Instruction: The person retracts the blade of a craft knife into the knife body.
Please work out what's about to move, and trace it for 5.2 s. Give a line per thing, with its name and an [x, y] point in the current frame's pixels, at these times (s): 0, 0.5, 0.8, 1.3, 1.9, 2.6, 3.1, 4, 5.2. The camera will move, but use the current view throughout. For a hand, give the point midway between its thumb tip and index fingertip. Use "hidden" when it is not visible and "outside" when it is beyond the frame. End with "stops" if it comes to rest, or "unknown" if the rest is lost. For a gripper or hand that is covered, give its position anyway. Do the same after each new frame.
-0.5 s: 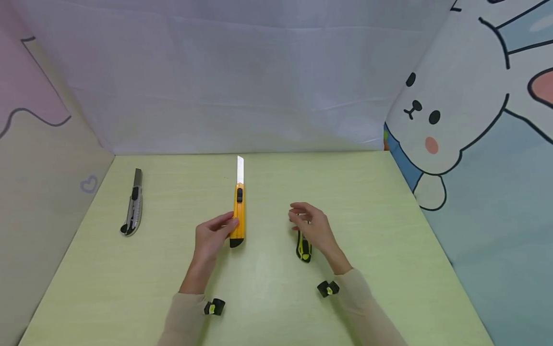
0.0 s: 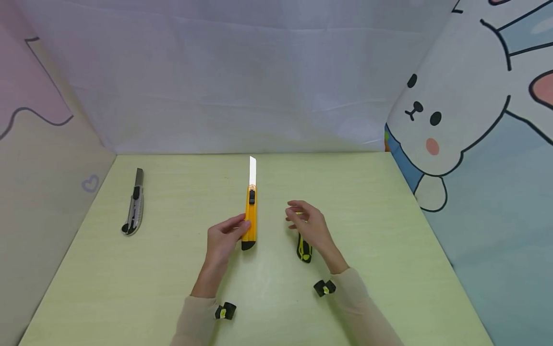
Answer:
orange craft knife: [251, 209] [260, 209] [265, 210] [272, 212] [278, 215] [280, 215] stops
left hand: [246, 219] [255, 219] [260, 220] [269, 223] [275, 227] stops
right hand: [285, 208] [279, 206] [277, 206] [276, 201] stops

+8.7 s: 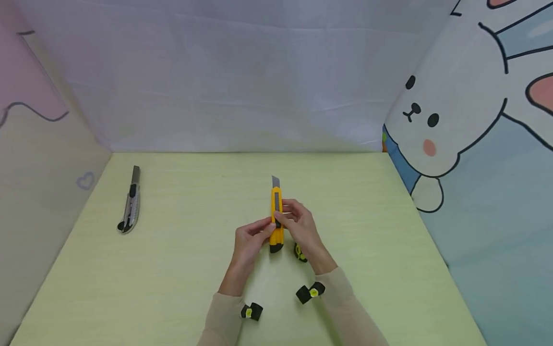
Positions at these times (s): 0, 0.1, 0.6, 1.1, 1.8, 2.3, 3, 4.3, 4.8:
orange craft knife: [276, 216] [276, 216] [275, 216] [273, 212] [273, 213] [272, 213] [271, 219] [266, 229] [265, 231]
left hand: [273, 221] [272, 221] [272, 219] [269, 216] [269, 216] [268, 215] [267, 219] [264, 228] [262, 230]
right hand: [273, 207] [273, 207] [273, 207] [273, 206] [272, 209] [271, 210] [272, 214] [268, 225] [267, 227]

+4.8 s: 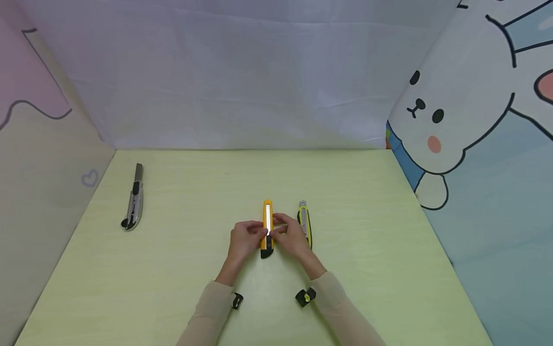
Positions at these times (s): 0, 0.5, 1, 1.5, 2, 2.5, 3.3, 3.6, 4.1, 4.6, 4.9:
left hand: [264, 228] [264, 228] [261, 224] [253, 218] [240, 215] [227, 212] [209, 206] [200, 204] [185, 204] [170, 200] [161, 200]

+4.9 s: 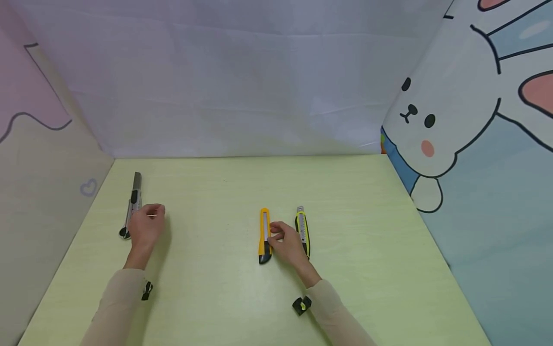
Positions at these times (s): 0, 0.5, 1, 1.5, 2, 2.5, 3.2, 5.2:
silver craft knife: [134, 206] [134, 206] [134, 206] [134, 206] [135, 206] [135, 206] [134, 207] [146, 205]
left hand: [159, 207] [145, 206] [133, 208] [127, 213] [127, 217] [129, 217] [130, 217] [142, 215]

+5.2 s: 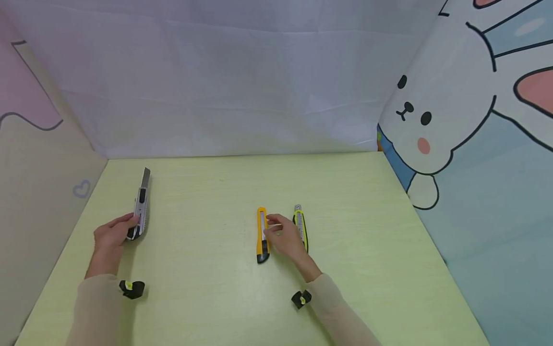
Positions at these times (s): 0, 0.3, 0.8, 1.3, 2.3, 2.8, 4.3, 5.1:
silver craft knife: [141, 207] [147, 206] [157, 205] [170, 203] [198, 202] [216, 205] [248, 215] [249, 217]
left hand: [138, 216] [144, 215] [156, 213] [169, 211] [195, 214] [212, 217] [244, 228] [243, 221]
right hand: [263, 225] [263, 224] [262, 223] [260, 222] [259, 220] [255, 217] [249, 217] [251, 220]

